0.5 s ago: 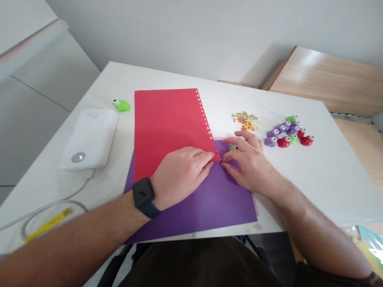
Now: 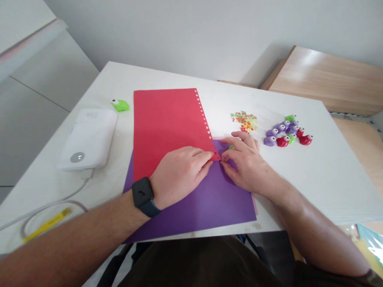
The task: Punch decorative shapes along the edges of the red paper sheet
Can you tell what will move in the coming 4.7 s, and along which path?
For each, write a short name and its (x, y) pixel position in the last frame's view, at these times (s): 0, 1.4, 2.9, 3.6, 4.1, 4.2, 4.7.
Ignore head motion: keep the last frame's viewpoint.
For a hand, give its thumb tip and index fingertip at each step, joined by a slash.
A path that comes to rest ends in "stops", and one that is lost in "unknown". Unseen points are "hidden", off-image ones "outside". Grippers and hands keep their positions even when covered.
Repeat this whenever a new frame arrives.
right hand: (224, 162)/(223, 164) (224, 161)/(224, 163) (224, 161)/(225, 163) (232, 151)/(232, 154) (226, 160)/(225, 162) (225, 160)/(225, 162) (248, 131)/(248, 133)

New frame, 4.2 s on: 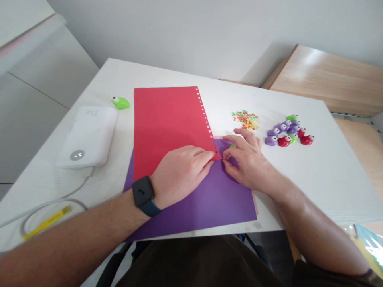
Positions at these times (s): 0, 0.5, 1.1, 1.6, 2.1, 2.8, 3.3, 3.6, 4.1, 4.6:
red paper sheet: (170, 130) (170, 130) (170, 130) (170, 130) (170, 130) (170, 130) (170, 130) (170, 132) (196, 166) (206, 181)
green frog-shaped paper punch: (233, 147) (233, 147) (233, 147) (233, 147) (233, 147) (233, 147) (235, 150) (228, 159) (260, 133) (276, 143)
left hand: (212, 162)/(211, 160) (212, 162)/(213, 159) (212, 161)/(214, 158) (211, 162)/(214, 158) (211, 162)/(214, 158) (211, 162)/(214, 158) (212, 161)/(214, 159) (208, 159)/(212, 157) (206, 151)/(206, 141) (203, 151)/(203, 132)
right hand: (226, 159)/(226, 162) (250, 131)/(250, 133) (256, 126)/(258, 124) (256, 126)/(255, 125) (257, 127)/(255, 125) (238, 144)/(241, 136) (231, 157)/(229, 150) (226, 167)/(220, 161) (260, 130)/(252, 131) (278, 138)/(262, 139)

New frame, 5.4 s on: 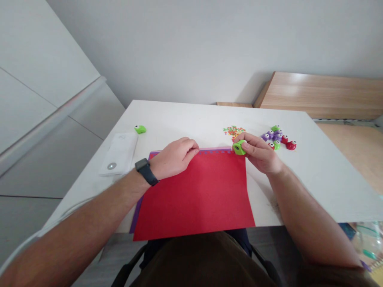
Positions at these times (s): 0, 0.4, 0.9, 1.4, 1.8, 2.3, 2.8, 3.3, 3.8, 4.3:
red paper sheet: (196, 189) (181, 192) (182, 193) stops
green frog-shaped paper punch: (239, 147) (234, 145) (227, 153) stops
left hand: (198, 150)/(198, 154) (189, 151)/(185, 156) (188, 153)/(184, 158) (191, 155)/(188, 157) (203, 154)/(198, 155) stops
right hand: (241, 143)/(237, 147) (232, 144)/(232, 146) (226, 157)/(225, 152) stops

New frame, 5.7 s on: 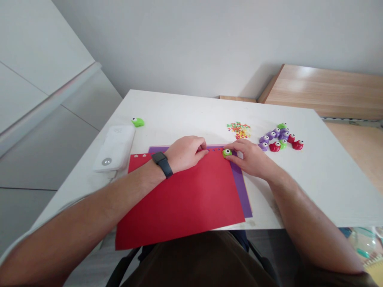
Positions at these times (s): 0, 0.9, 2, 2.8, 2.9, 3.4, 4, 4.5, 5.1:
left hand: (207, 151)/(205, 151) (221, 166)/(221, 159) (220, 165)/(222, 156) (222, 164)/(227, 154) (222, 164)/(227, 155) (221, 162)/(227, 155) (220, 163)/(228, 155) (219, 165)/(227, 156) (218, 162)/(224, 148)
right hand: (228, 155)/(223, 150) (228, 155)/(222, 149) (232, 150)/(228, 148) (231, 156)/(228, 161) (231, 156)/(228, 161) (230, 157)/(228, 161) (229, 156)/(228, 162) (229, 156)/(227, 162) (231, 154)/(225, 144)

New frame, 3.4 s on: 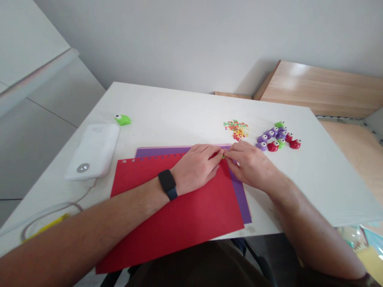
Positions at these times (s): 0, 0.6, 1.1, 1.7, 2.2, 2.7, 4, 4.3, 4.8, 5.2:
left hand: (218, 164)/(225, 157) (218, 166)/(226, 157) (217, 167)/(225, 157) (215, 165)/(222, 149) (215, 165)/(221, 149) (214, 164)/(220, 149) (215, 164)/(220, 157) (215, 164)/(220, 156) (218, 167)/(227, 159) (218, 167)/(227, 157)
right hand: (228, 159)/(225, 163) (227, 158)/(226, 165) (227, 158)/(225, 164) (229, 156)/(223, 145) (231, 155)/(227, 149) (231, 159)/(229, 154) (229, 162)/(222, 157) (229, 161)/(222, 157) (230, 163)/(225, 154) (234, 160)/(225, 160)

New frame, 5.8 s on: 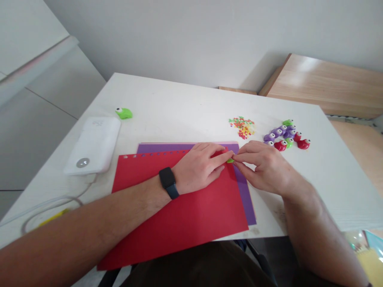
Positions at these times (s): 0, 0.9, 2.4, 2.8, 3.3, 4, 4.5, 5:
left hand: (223, 166)/(232, 156) (223, 168)/(231, 159) (218, 163)/(227, 149) (218, 163)/(229, 149) (220, 164)/(229, 153) (224, 171)/(233, 164) (225, 173)/(232, 166) (226, 174)/(231, 166)

